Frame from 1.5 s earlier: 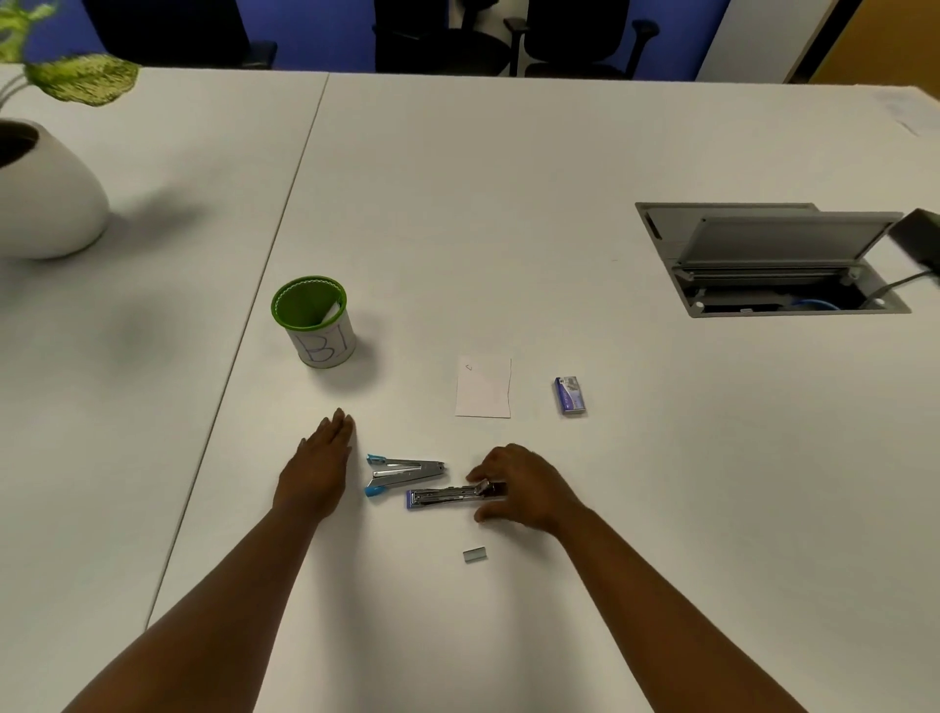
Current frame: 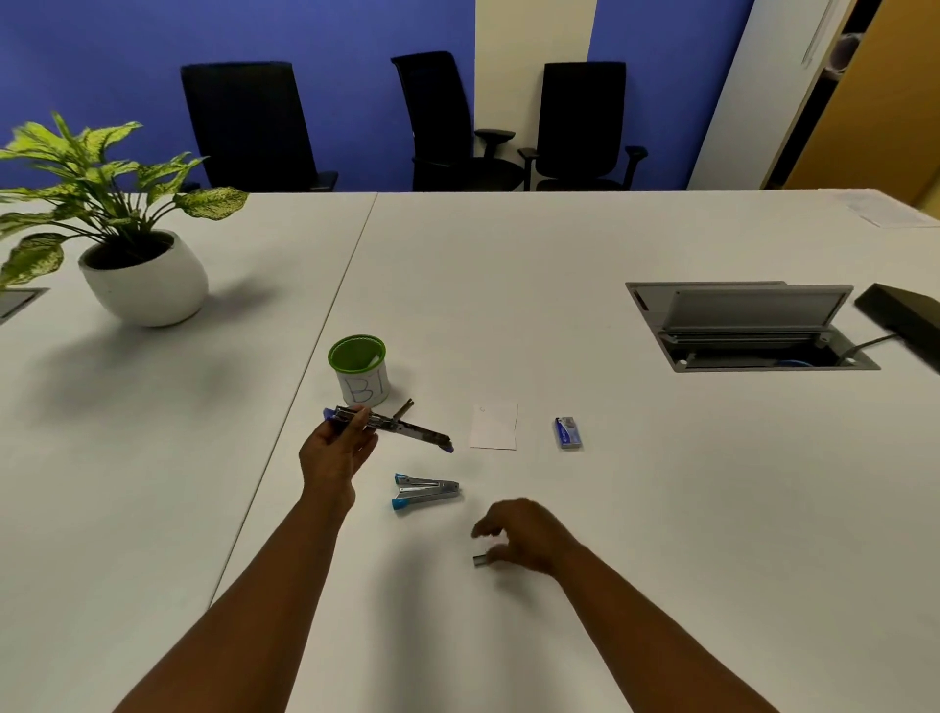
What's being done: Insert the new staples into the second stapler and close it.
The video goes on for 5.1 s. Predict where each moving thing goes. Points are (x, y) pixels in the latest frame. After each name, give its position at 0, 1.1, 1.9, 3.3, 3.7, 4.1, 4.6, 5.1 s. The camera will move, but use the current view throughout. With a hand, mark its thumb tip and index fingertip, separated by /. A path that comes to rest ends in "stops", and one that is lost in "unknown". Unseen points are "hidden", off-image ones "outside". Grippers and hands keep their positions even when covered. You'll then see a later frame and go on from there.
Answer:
silver stapler with dark blue tips: (389, 426) (438, 450) (423, 448) (438, 464) (438, 467) (443, 466) (464, 486) (455, 475)
small strip of staples: (482, 560) (460, 406) (427, 447) hidden hidden hidden hidden hidden
left hand: (368, 414)/(364, 408) (404, 452)/(407, 434) (418, 459)/(422, 437) (420, 466)/(424, 451) (421, 465)/(428, 449) (429, 460)/(433, 446) (435, 462)/(433, 452) (412, 460)/(421, 444)
right hand: (483, 555)/(473, 532) (462, 408)/(468, 406) (432, 449)/(430, 443) (435, 451)/(440, 436) (428, 443)/(422, 441) (436, 431)/(424, 426) (431, 442)/(424, 449) (475, 438)/(454, 434)

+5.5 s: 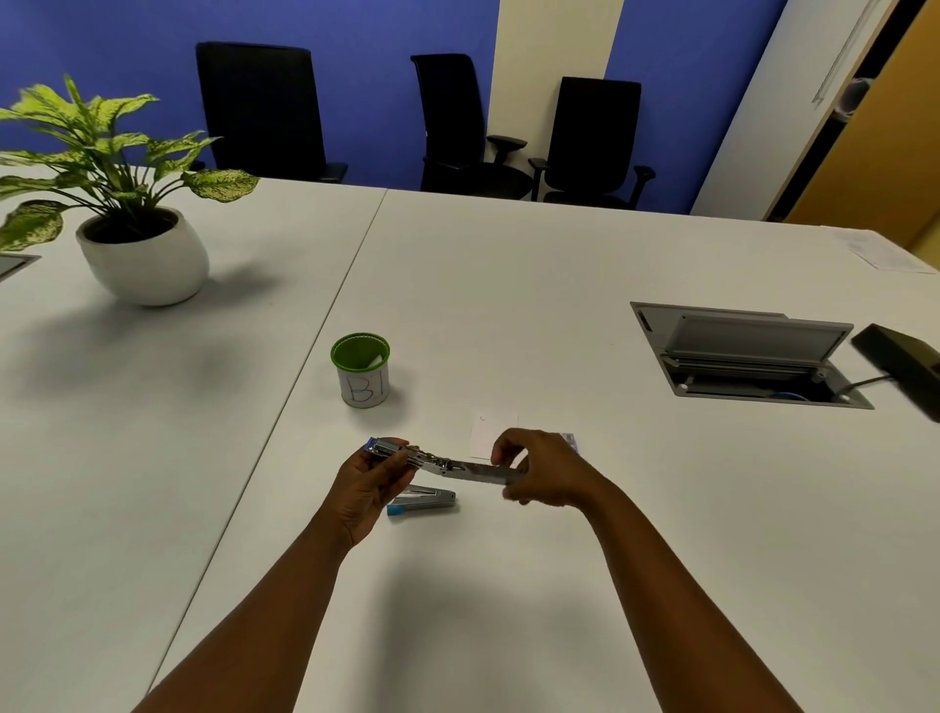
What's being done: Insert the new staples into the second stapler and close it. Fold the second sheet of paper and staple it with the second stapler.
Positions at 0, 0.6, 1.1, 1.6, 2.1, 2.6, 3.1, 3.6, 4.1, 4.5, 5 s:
silver stapler with dark blue tips: (445, 466) (457, 474) (465, 480) (489, 478) (504, 500) (501, 510) (509, 514) stops
small white sheet of paper: (491, 434) (491, 434) (491, 434) (491, 434) (491, 434) (491, 434) (491, 434) (491, 434) (480, 429) (477, 425) (487, 409)
left hand: (418, 459)/(408, 445) (440, 472)/(452, 463) (449, 472)/(466, 482) (361, 441)/(405, 464) (357, 453)/(385, 465) (368, 519)/(356, 476) (387, 517)/(367, 463) (388, 506)/(364, 456) (387, 507)/(362, 458) (384, 509)/(361, 459) (430, 419)/(427, 430)
right hand: (503, 496)/(494, 467) (457, 426)/(447, 414) (472, 422)/(435, 447) (489, 425)/(460, 454) (471, 459)/(472, 468) (490, 522)/(490, 494) (493, 465)/(504, 465) (495, 462)/(491, 452) (481, 460)/(512, 448) (489, 455)/(503, 456) (477, 434)/(489, 427)

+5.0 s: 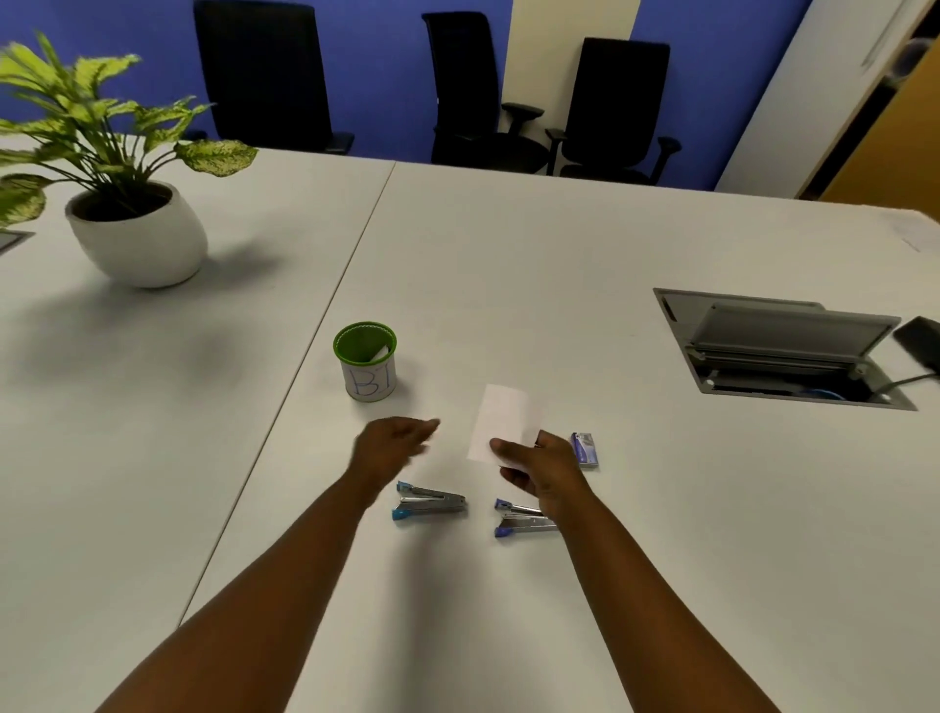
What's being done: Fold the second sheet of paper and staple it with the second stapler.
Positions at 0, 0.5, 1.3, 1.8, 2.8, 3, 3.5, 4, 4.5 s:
silver stapler with dark blue tips: (523, 519) (523, 519) (523, 519) (523, 519) (523, 519) (523, 519) (509, 509) (498, 514) (503, 520)
small white sheet of paper: (504, 425) (497, 454) (501, 483) (508, 494) (470, 459) (459, 460) (452, 449) (464, 462) (482, 464)
left hand: (439, 422)/(435, 433) (485, 427)/(479, 429) (486, 428)/(479, 450) (498, 429)/(492, 449) (454, 438)/(439, 448) (443, 438)/(429, 448) (439, 438)/(422, 449) (447, 444)/(438, 452) (475, 457)/(468, 462)
right hand: (489, 440)/(503, 431) (508, 440)/(509, 424) (530, 446)/(508, 435) (505, 446)/(503, 453) (509, 471)/(515, 451) (523, 524)/(526, 485) (511, 518)/(507, 488) (495, 463)/(467, 487) (483, 473)/(474, 484)

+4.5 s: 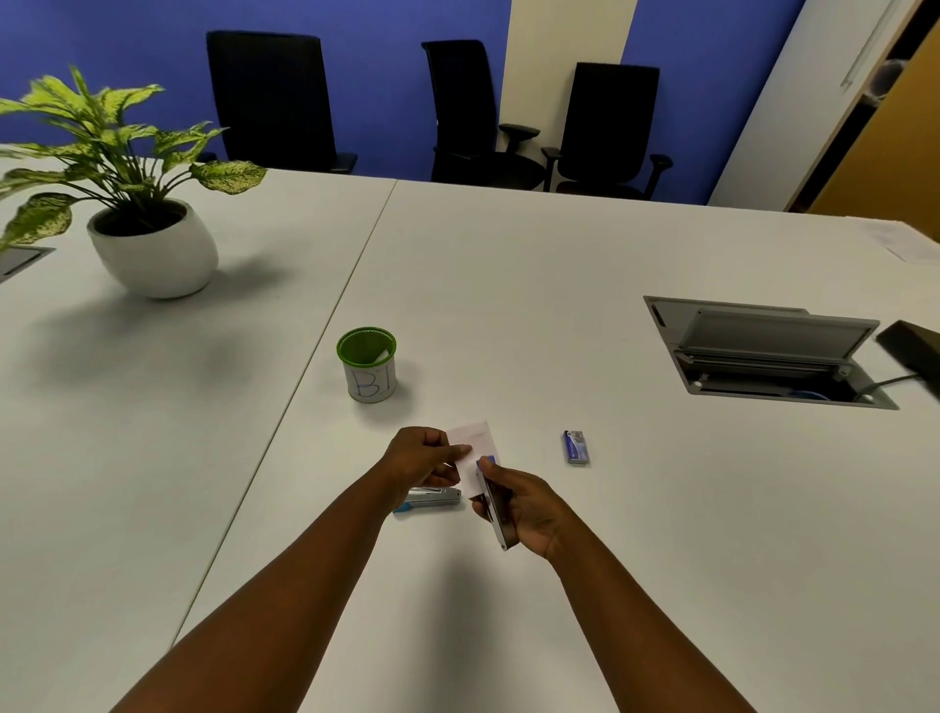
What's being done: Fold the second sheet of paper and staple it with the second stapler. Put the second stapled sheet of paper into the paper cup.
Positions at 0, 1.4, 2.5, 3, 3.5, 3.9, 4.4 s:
silver stapler with dark blue tips: (495, 504) (521, 496) (520, 509) stops
small white sheet of paper: (473, 448) (454, 444) (461, 439) (469, 443) (473, 431) (467, 426) (474, 425)
left hand: (469, 448)/(462, 453) (445, 441)/(443, 436) (450, 429)/(450, 426) (465, 427)/(457, 433) (464, 430)/(458, 430) (455, 427)/(454, 427) (361, 426)/(346, 402)
right hand: (476, 461)/(468, 472) (506, 510)/(509, 482) (477, 458)/(480, 449) (492, 459)/(494, 463) (504, 430)/(500, 434) (491, 436)/(491, 437) (500, 429)/(500, 418)

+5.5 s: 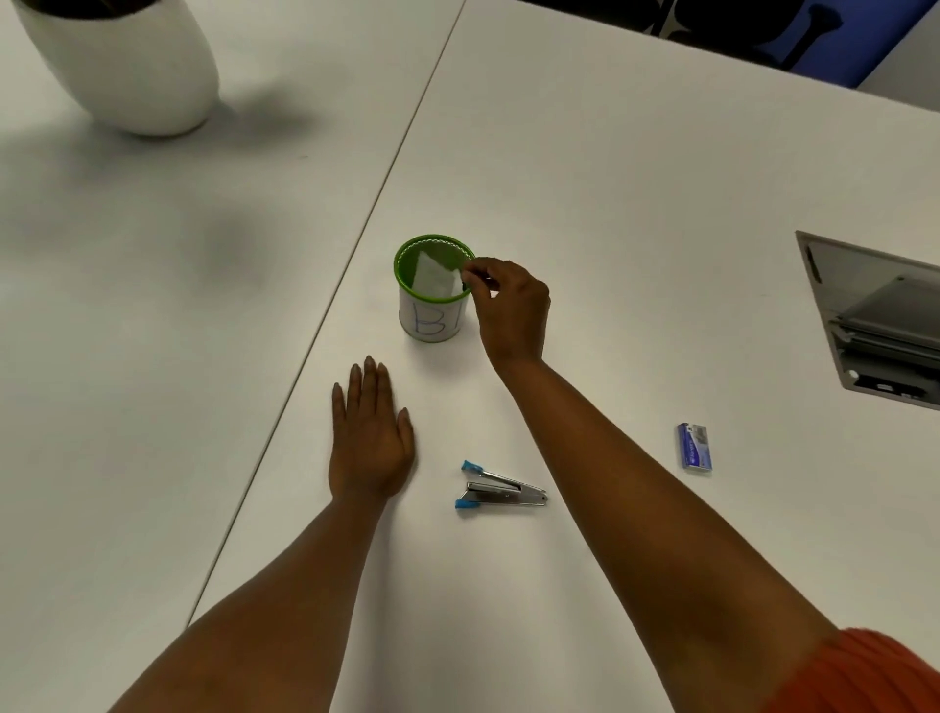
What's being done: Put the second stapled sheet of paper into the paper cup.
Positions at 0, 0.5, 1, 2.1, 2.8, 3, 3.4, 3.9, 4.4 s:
right hand: (471, 275)/(468, 269) (581, 404)/(577, 399) (567, 413)/(560, 408) (574, 406)/(563, 412) (567, 399)/(565, 404) (531, 346)/(528, 351) (463, 272)/(454, 276) (454, 281)/(456, 284) (450, 278)/(454, 270)

